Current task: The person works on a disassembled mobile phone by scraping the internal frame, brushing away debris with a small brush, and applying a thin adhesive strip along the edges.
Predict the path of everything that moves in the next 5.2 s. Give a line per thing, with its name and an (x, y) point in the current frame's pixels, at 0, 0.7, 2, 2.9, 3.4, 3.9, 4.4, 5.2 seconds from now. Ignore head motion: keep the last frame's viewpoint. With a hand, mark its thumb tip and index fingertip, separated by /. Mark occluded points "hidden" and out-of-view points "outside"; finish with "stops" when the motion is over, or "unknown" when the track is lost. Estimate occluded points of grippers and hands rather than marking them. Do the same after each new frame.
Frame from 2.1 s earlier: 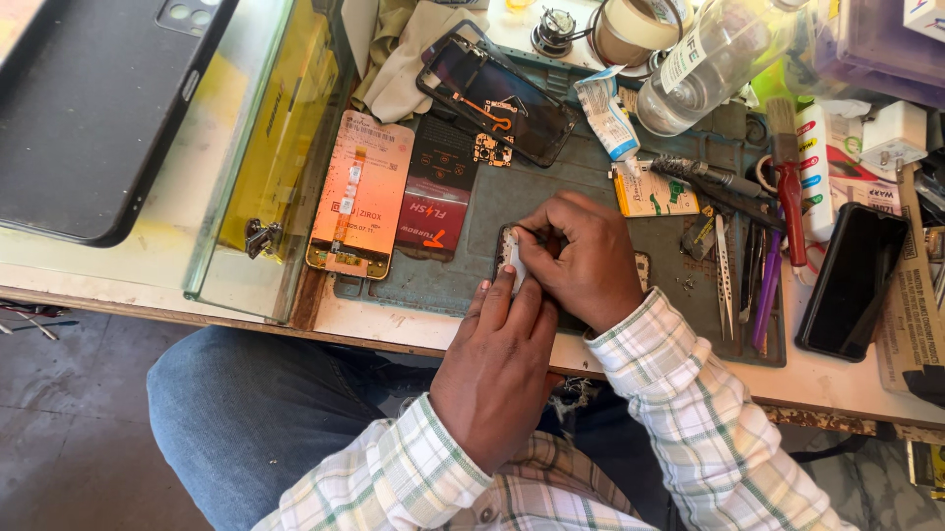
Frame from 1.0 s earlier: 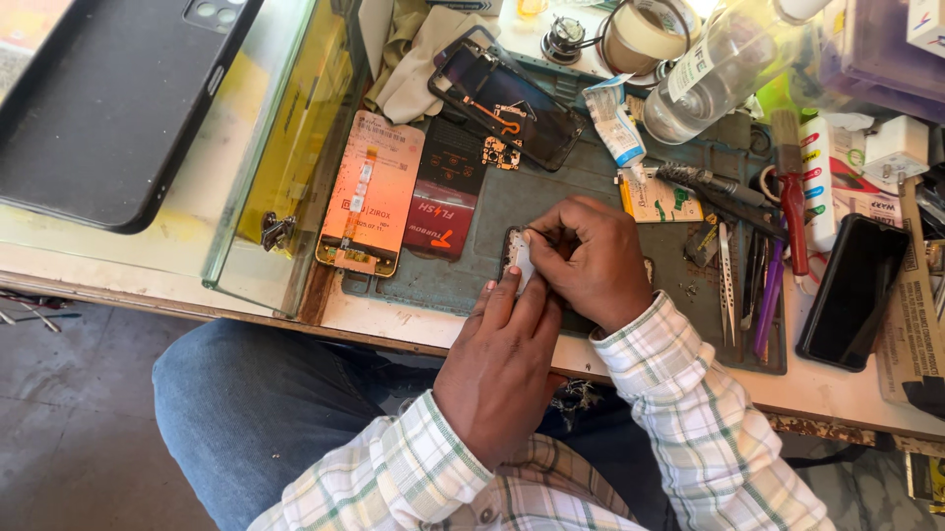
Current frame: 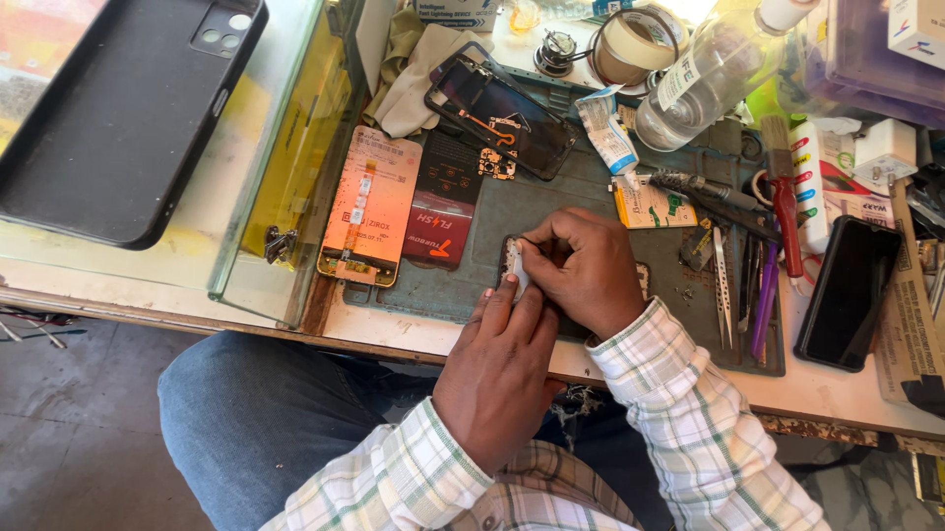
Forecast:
left hand: (557, 392)/(544, 311) (559, 393)/(546, 308) (531, 161)/outside (573, 115)/(485, 19) (526, 275)/(514, 240) (515, 248)/(508, 237) (420, 341)/(401, 332) (470, 270)/(492, 240)
right hand: (521, 247)/(533, 248) (522, 245)/(532, 244) (526, 247)/(544, 246) (520, 251)/(539, 248) (527, 241)/(534, 230) (525, 252)/(530, 247) (544, 231)/(553, 229) (515, 282)/(521, 274)

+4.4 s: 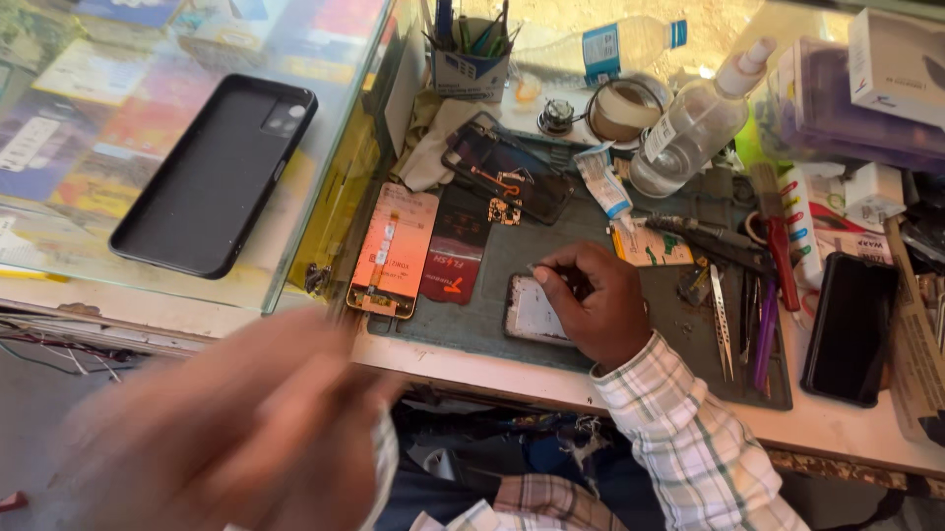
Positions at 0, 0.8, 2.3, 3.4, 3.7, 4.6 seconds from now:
small thin metal scraper blade: hidden (514, 315) (506, 326) hidden hidden (660, 336)
left hand: (409, 350)/(397, 345) (479, 312)/(498, 285) (485, 314)/(501, 288) (495, 323)/(498, 288) (500, 322)/(498, 288) (515, 324)/(512, 277)
right hand: (542, 276)/(551, 274) (520, 322)/(525, 315) (516, 333)/(512, 325) (528, 338)/(515, 335) (549, 338)/(535, 333) (677, 341)/(666, 329)

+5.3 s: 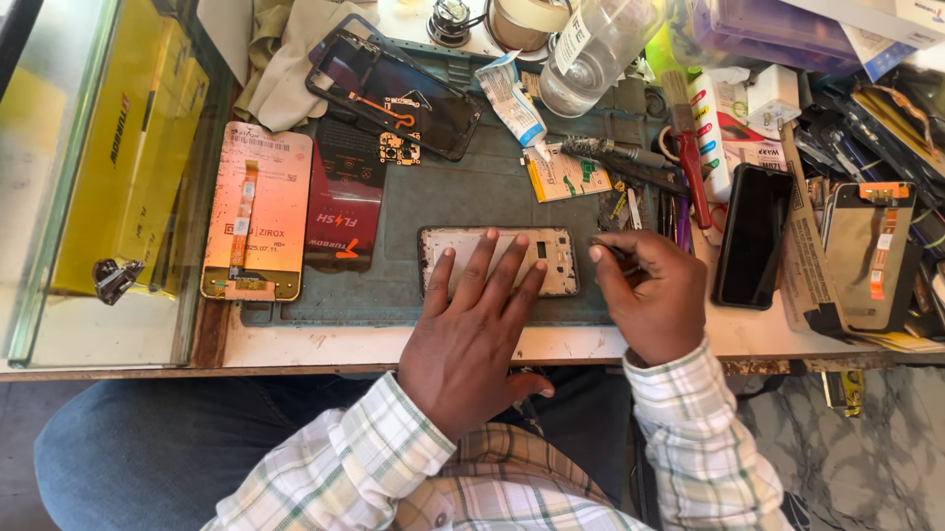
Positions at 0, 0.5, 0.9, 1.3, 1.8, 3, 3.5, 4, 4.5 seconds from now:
small thin metal scraper blade: (602, 245) (576, 234) (570, 238) (535, 223) (504, 226) stops
left hand: (548, 392)/(542, 259) (534, 377)/(537, 258) (536, 378)/(541, 260) (536, 373)/(543, 271) (521, 334)/(534, 279) (523, 347)/(538, 285) (522, 340)/(538, 285) (521, 347)/(536, 286) (522, 349)/(537, 290)
right hand: (594, 251)/(599, 240) (576, 238)/(581, 235) (563, 242)/(572, 240) (537, 230)/(539, 218) (508, 232)/(511, 221) stops

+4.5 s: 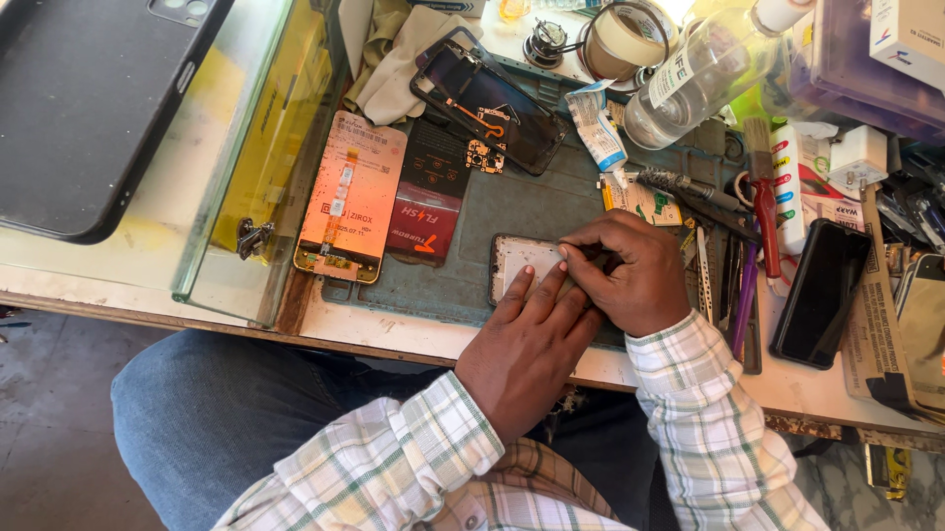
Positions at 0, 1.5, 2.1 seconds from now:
small thin metal scraper blade: (564, 245) (502, 236) (503, 233)
left hand: (569, 365)/(592, 309) (566, 351)/(573, 323) (567, 350)/(574, 321)
right hand: (566, 250)/(571, 243) (507, 242)/(512, 235) (508, 239)/(516, 236)

